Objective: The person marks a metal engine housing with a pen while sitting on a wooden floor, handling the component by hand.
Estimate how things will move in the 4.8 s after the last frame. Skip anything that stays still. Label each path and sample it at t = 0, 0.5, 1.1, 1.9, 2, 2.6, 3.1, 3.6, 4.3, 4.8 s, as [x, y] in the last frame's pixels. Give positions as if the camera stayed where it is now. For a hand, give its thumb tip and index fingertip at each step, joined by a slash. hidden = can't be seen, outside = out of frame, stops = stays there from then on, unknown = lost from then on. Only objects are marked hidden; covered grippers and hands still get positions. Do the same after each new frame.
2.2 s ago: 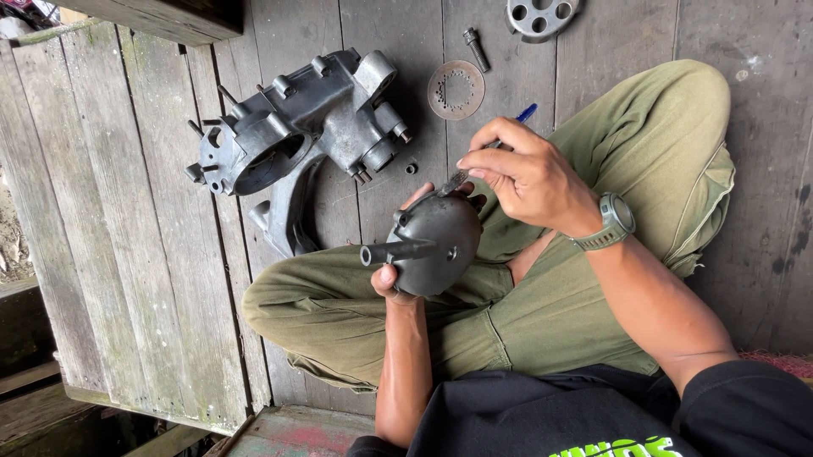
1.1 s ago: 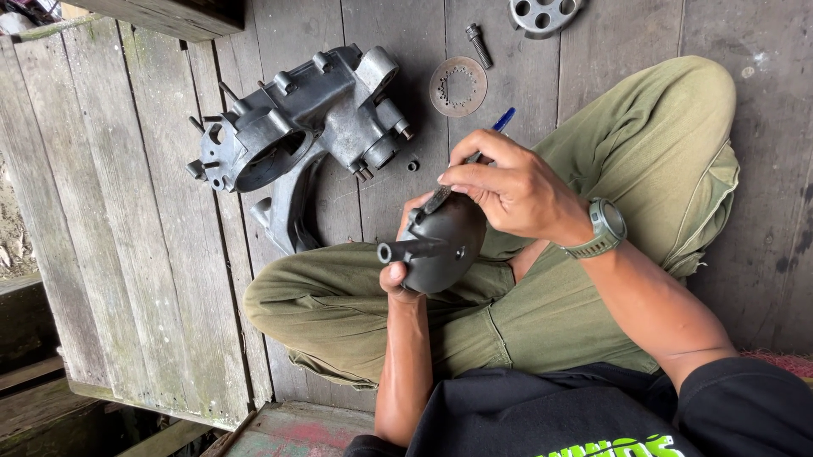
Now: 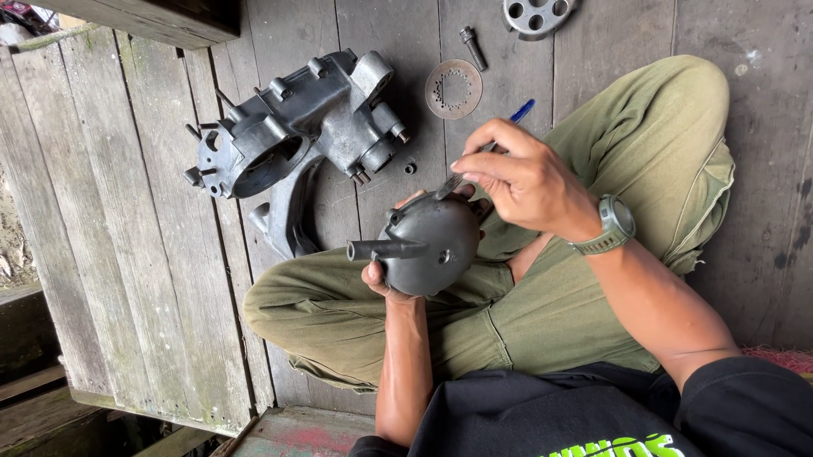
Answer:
round grey metal engine cover with tube: [428, 242] [422, 241] [411, 237] [409, 237] stops
pen-like tool with blue end: [485, 150] [487, 150] [491, 143] [494, 149] [502, 138] [504, 135] [499, 142] stops
left hand: [354, 255]/[401, 185] [353, 252]/[404, 183] [346, 255]/[401, 183] [343, 254]/[394, 184] [341, 255]/[394, 184] [340, 260]/[389, 185] stops
right hand: [467, 172]/[459, 179] [466, 170]/[458, 177] [469, 165]/[462, 175] [477, 173]/[472, 182] [481, 159]/[476, 166] [478, 158]/[470, 165] [474, 165]/[465, 172] [474, 171]/[466, 180] [470, 171]/[464, 178] [476, 162]/[470, 168]

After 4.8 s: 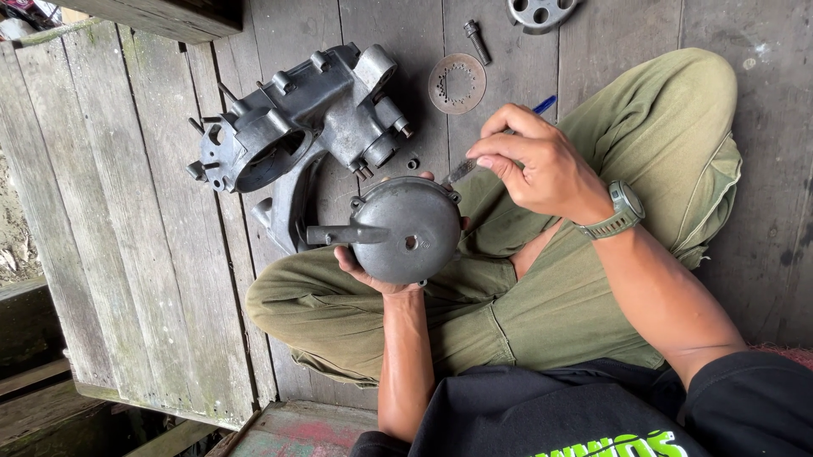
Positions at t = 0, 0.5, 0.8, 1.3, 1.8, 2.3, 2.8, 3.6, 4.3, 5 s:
pen-like tool with blue end: [500, 141] [493, 146] [491, 148] [493, 143] [473, 168] [478, 158] [473, 160] [468, 163] [482, 150] [480, 149]
right hand: [479, 155]/[473, 161] [474, 165]/[469, 173] [473, 166]/[467, 174] [479, 155]/[470, 160] [466, 177]/[457, 186] [472, 163]/[467, 171] [471, 169]/[462, 176] [464, 180]/[458, 185] [470, 175]/[458, 178] [464, 181]/[456, 181]

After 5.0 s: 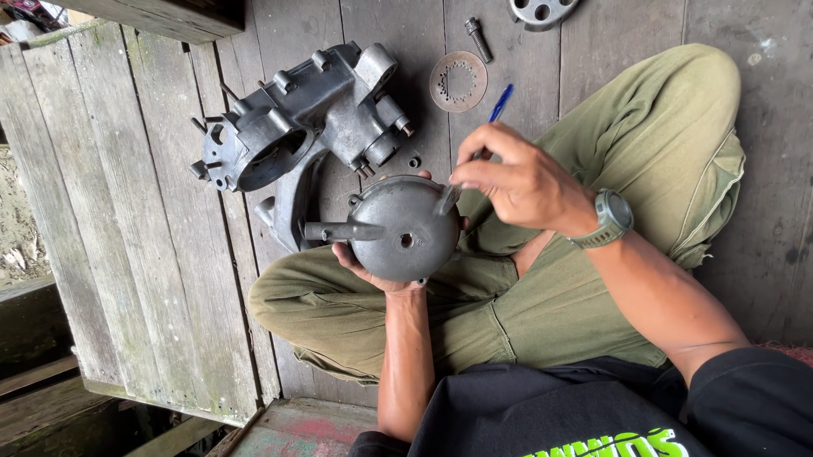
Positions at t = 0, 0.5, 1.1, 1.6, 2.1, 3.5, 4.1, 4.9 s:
round grey metal engine cover with tube: [404, 230] [406, 230] [408, 230] [410, 228] [412, 230] [423, 227] [425, 224] [436, 227]
pen-like tool with blue end: [476, 151] [485, 147] [464, 169] [475, 154] [483, 142] [487, 140] [465, 163] [476, 152]
left hand: [340, 248]/[382, 180] [340, 246]/[381, 180] [342, 241]/[381, 178] [344, 239]/[382, 178] [346, 240]/[382, 180] [351, 239]/[390, 196] [359, 233]/[399, 196] [371, 228]/[411, 194]
right hand: [461, 184]/[454, 184] [467, 180]/[458, 181] [446, 204]/[440, 208] [458, 189]/[449, 192] [464, 174]/[457, 175] [466, 173]/[461, 175] [445, 200]/[441, 204] [452, 187]/[448, 193]

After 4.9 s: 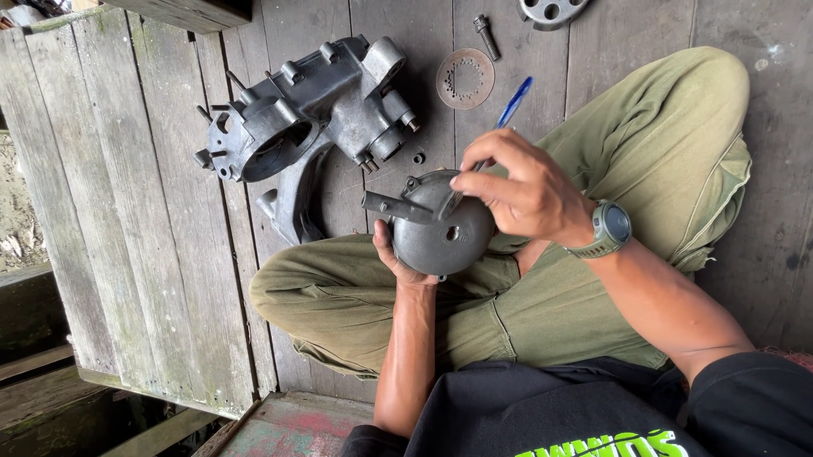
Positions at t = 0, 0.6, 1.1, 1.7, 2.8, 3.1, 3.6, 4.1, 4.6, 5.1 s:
pen-like tool with blue end: [486, 149] [481, 151] [498, 136] [488, 146] [502, 138] [501, 141] [500, 147] [486, 158] [494, 144] [496, 145]
left hand: [375, 223]/[417, 190] [377, 218]/[420, 189] [385, 216]/[429, 189] [385, 218]/[429, 188] [394, 232]/[431, 196] [397, 232]/[437, 198] [396, 231]/[437, 201] [392, 232]/[433, 202] [394, 229]/[437, 181] [402, 254]/[434, 168]
right hand: [461, 184]/[456, 189] [457, 190]/[455, 194] [476, 169]/[469, 171] [464, 183]/[459, 184] [482, 165]/[474, 172] [482, 166]/[473, 171] [479, 171]/[468, 176] [463, 181]/[455, 186] [476, 168]/[464, 172] [477, 168]/[465, 171]

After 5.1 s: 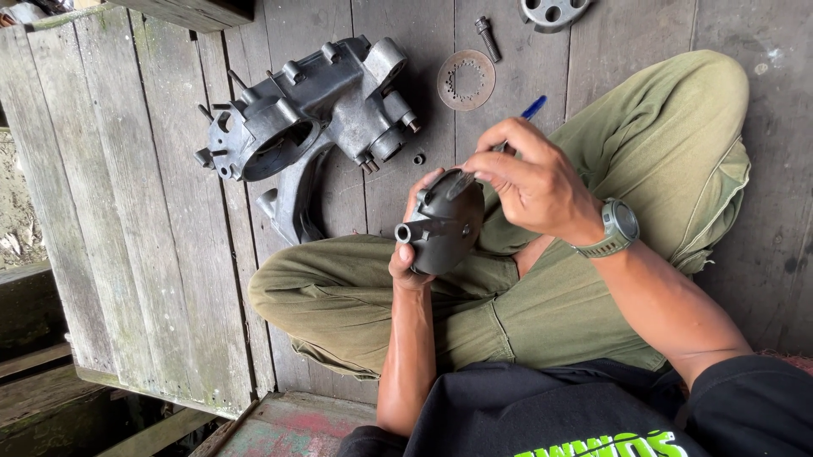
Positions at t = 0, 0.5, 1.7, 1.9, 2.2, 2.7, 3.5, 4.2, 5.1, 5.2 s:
pen-like tool with blue end: [497, 147] [485, 162] [496, 155] [498, 158] [496, 157] [493, 159] [491, 158] stops
right hand: [477, 170]/[465, 173] [464, 186]/[453, 188] [469, 180]/[462, 186] [464, 188]/[459, 191] stops

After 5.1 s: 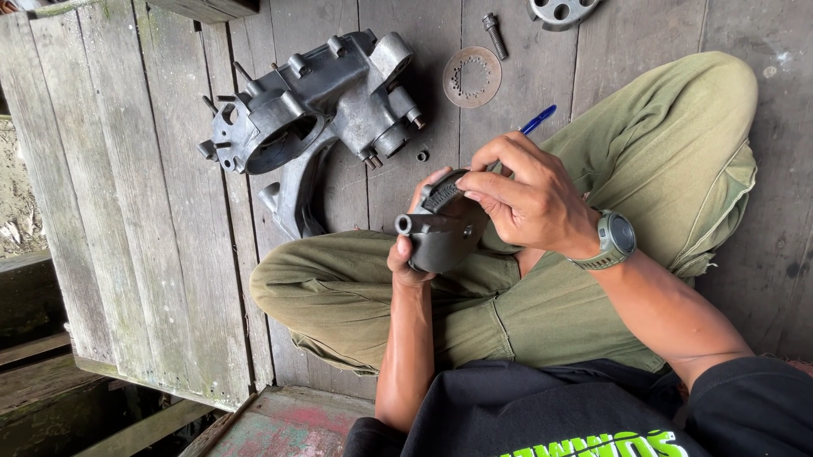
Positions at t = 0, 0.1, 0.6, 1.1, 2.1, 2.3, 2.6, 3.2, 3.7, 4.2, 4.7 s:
left hand: [400, 250]/[444, 169] [400, 251]/[443, 167] [401, 248]/[446, 168] [398, 244]/[444, 169] [389, 238]/[438, 174] [388, 235]/[435, 176] [385, 231]/[428, 178] [381, 228]/[428, 192] [379, 226]/[425, 187] [383, 224]/[429, 188] [383, 225]/[432, 187]
right hand: [468, 184]/[461, 189] [466, 181]/[460, 186] [470, 177]/[465, 180] [466, 184]/[459, 187] [464, 186]/[457, 189] [474, 170]/[467, 174] [469, 172]/[463, 175] [463, 182]/[455, 183] [474, 167]/[467, 170] [463, 185]/[458, 185] [466, 177]/[456, 179]

